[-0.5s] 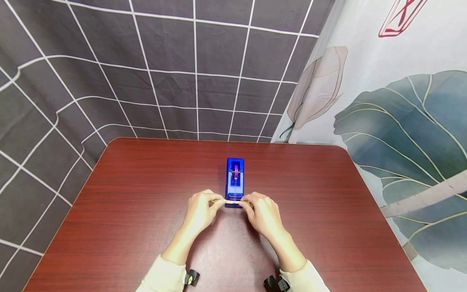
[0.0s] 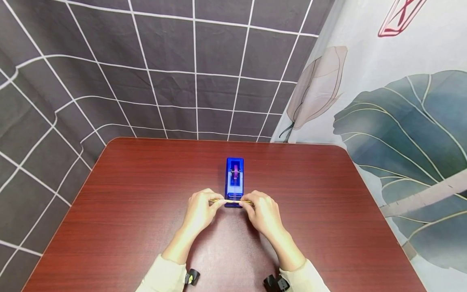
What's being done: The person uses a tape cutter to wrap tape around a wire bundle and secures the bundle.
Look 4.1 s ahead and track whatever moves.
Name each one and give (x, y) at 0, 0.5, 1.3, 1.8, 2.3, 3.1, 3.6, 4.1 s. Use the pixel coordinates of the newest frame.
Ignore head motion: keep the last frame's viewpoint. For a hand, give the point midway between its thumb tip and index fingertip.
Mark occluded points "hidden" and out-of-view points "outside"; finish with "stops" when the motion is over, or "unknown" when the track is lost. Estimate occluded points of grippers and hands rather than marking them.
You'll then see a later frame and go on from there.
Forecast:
left hand: (228, 201) (227, 202) (227, 201) (227, 202) (227, 200) (227, 200) (234, 199) (237, 203)

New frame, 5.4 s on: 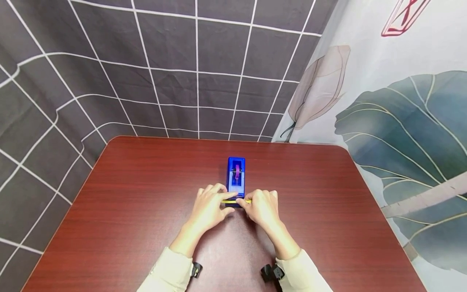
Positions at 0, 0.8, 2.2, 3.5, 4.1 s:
yellow wire bundle: (233, 202) (235, 207) (234, 203) (232, 205) (231, 216)
left hand: (238, 203) (240, 204) (236, 203) (226, 206) (220, 217)
right hand: (244, 205) (245, 209) (241, 206) (243, 208) (245, 219)

